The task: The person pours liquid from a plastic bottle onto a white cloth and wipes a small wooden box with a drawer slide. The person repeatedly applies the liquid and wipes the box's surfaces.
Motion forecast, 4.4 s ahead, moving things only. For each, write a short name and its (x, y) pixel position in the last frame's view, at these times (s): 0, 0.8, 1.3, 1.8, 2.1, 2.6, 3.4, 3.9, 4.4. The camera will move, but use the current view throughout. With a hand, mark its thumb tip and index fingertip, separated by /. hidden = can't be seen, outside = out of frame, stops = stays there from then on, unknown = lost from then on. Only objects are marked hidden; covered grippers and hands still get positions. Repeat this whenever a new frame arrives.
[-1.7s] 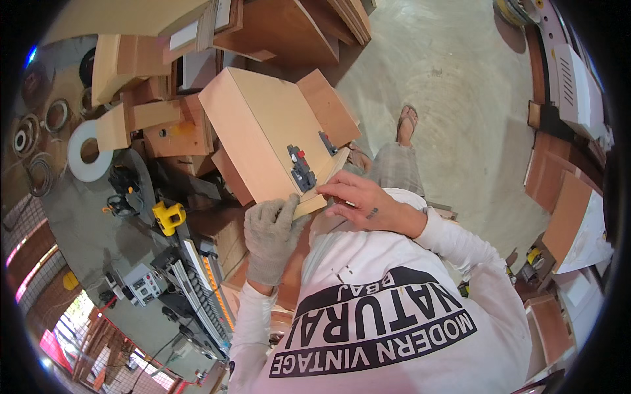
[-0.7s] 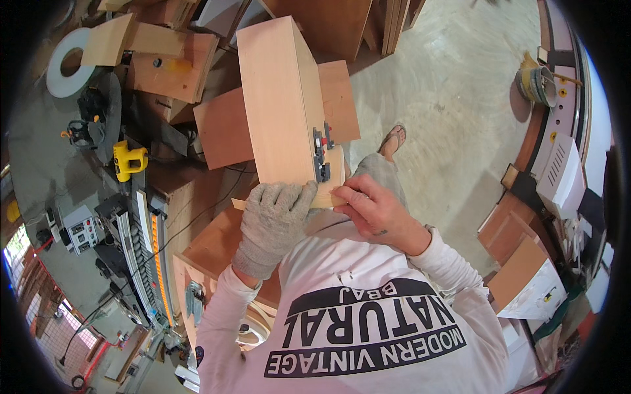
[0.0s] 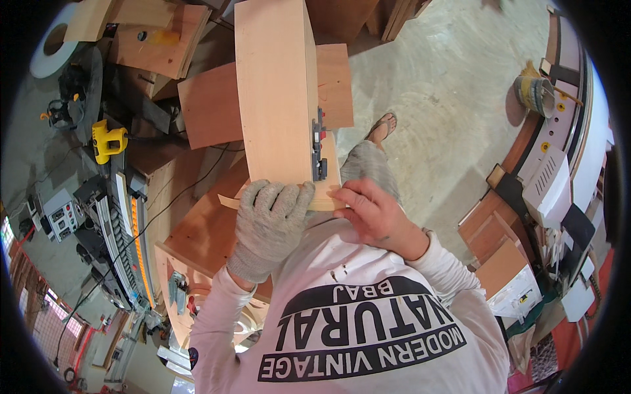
left hand: (303, 218)/(307, 187) (302, 206)/(306, 180) (306, 203)/(308, 180) (258, 203)/(251, 177) (252, 208)/(244, 180) (246, 211)/(243, 183) (245, 213)/(237, 186) (227, 220)/(228, 197) (251, 228)/(249, 190)
right hand: (343, 216)/(334, 190) (338, 212)/(330, 192) (328, 202)/(328, 186) (335, 203)/(328, 187) (315, 205)/(305, 188) (313, 195)/(315, 191) (346, 177)/(359, 179) (312, 214)/(294, 187) (308, 215)/(294, 191)

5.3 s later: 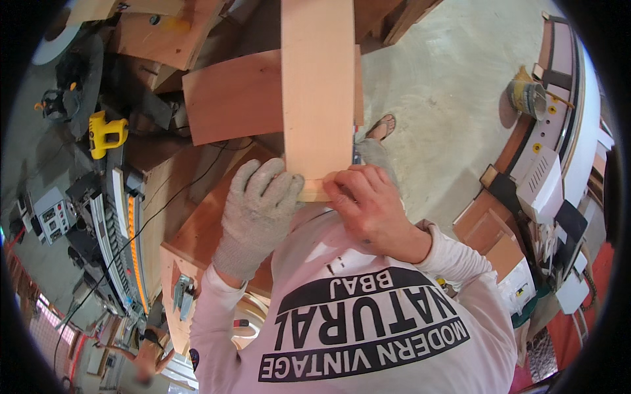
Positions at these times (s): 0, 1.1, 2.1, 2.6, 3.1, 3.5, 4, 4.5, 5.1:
small wooden drawer box: (318, 98) (269, 90) (282, 93) (262, 90) (295, 87) (344, 85) (352, 80) (357, 75) (348, 54)
left hand: (294, 206)/(295, 180) (280, 204)/(288, 176) (283, 202)/(288, 176) (282, 202)/(287, 178) (278, 202)/(276, 170) (269, 204)/(260, 183) (274, 205)/(263, 172) (278, 204)/(275, 180) (278, 193)/(275, 177)
right hand: (341, 210)/(329, 182) (377, 189)/(374, 196) (379, 203)/(370, 194) (379, 220)/(371, 201) (354, 202)/(347, 182) (360, 203)/(341, 183) (318, 207)/(296, 180) (306, 202)/(290, 180) (326, 201)/(291, 175)

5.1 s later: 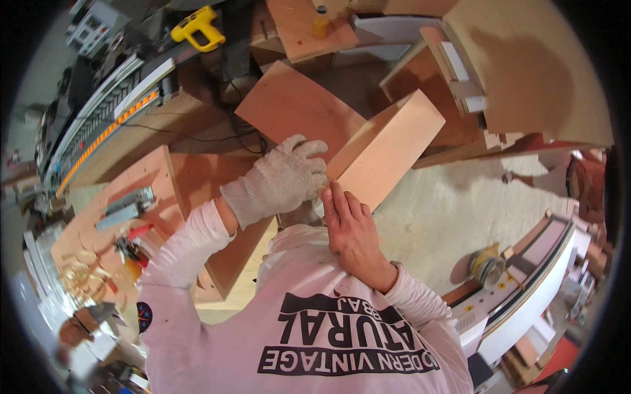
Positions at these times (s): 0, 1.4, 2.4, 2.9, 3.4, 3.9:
small wooden drawer box: (385, 153) (371, 125) (367, 133) (359, 143) stops
left hand: (311, 193)/(316, 182) (349, 216)/(364, 194) (340, 226)/(352, 198) (387, 255)/(405, 231) (432, 297)/(452, 288) (435, 318)/(448, 308)
right hand: (334, 225)/(332, 189) (368, 232)/(372, 214) (375, 230)/(370, 214) (408, 268)/(407, 265) (333, 318)/(330, 317) outside

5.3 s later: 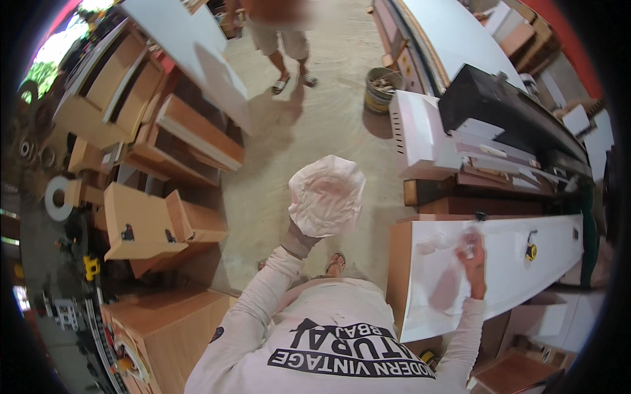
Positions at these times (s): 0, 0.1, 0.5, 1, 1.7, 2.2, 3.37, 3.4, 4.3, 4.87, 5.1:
small wooden drawer box: (140, 223) (140, 223) (140, 223) (140, 223) (140, 223) (140, 223) (140, 223) (140, 223) (134, 208) (138, 224) (132, 208)
white cloth: (326, 195) (303, 201) (230, 237) (170, 264) (154, 265) (179, 293) (175, 266) (171, 263) (133, 221) (114, 202) (137, 220)
clear plastic bottle with black cap: (471, 242) (404, 247) (245, 282) (161, 290) (150, 264) (157, 191) (150, 203) (150, 203) (150, 203) (150, 203) hidden
left hand: (296, 186)/(331, 178) (270, 196)/(303, 184) (193, 237)/(209, 218) (134, 279)/(139, 254) (130, 263)/(122, 257) (132, 273)/(135, 272) (116, 249)/(122, 256) (115, 245)/(121, 252) (130, 237)/(122, 239) (116, 246)/(106, 250) (113, 241)/(107, 241)
right hand: (455, 252)/(468, 229) (398, 264)/(403, 234) (266, 273)/(274, 275) (195, 276)/(209, 283) (181, 263)/(185, 261) (177, 202)/(172, 191) (131, 213)/(138, 224) (118, 212)/(124, 226) (129, 226)/(119, 233) (110, 208)/(111, 207) (125, 235)/(116, 234)

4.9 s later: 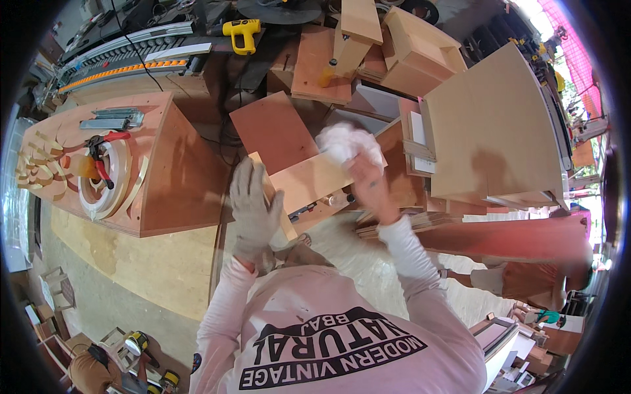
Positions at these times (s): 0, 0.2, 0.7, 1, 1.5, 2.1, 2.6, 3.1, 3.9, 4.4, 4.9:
small wooden drawer box: (311, 184) (333, 171) (319, 182) (312, 183) (338, 166) (338, 173) (336, 181) (342, 188) (338, 193) (343, 185) (317, 204)
white cloth: (349, 146) (315, 175) (362, 152) (337, 161) (309, 174) (317, 174) (271, 205) (279, 195) (315, 234) (278, 198) (309, 118)
left hand: (278, 195)/(268, 170) (287, 186)/(286, 172) (299, 207)/(287, 205) (294, 215)/(282, 214) (295, 208)/(280, 209) (295, 209)/(286, 205) (267, 173)/(275, 169) (283, 188)/(282, 174) (281, 183)/(281, 169) (285, 190)/(282, 175) (276, 175)/(281, 176)
right hand: (345, 166)/(345, 160) (297, 197)/(298, 172) (364, 139)/(385, 125) (329, 151)/(337, 146) (293, 180)/(306, 155) (304, 175)/(309, 159) (264, 227)/(279, 193) (267, 227)/(283, 187) (323, 244)/(332, 219) (280, 216)/(283, 198) (321, 115)/(323, 113)

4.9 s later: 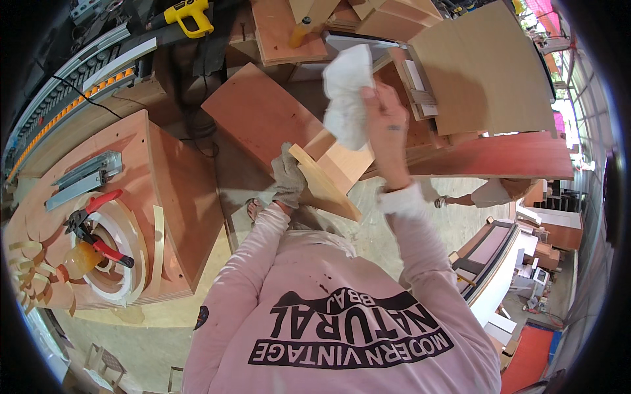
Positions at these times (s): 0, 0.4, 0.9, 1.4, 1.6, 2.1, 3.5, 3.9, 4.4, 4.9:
small wooden drawer box: (333, 169) (356, 149) (364, 141) (347, 139) (358, 134) (345, 137) (363, 165) (351, 176) (353, 151) (348, 148)
white cloth: (348, 96) (332, 195) (293, 158) (307, 187) (278, 139) (302, 174) (335, 169) (304, 139) (335, 186) (306, 162)
left hand: (293, 155)/(294, 154) (281, 153)/(306, 153) (271, 155)/(290, 139) (255, 156)/(273, 136) (257, 148)/(272, 125) (275, 163)/(271, 147) (349, 194)/(322, 183) (355, 193)/(329, 181) (353, 191)/(327, 174) (334, 186)/(305, 180)
right hand: (364, 93)/(360, 88) (339, 204)/(340, 192) (297, 157)/(298, 152) (308, 177)/(306, 167) (282, 126)/(283, 121) (298, 173)/(295, 159) (350, 168)/(338, 153) (312, 147)/(296, 128) (337, 205)/(332, 177) (313, 164)/(292, 155)

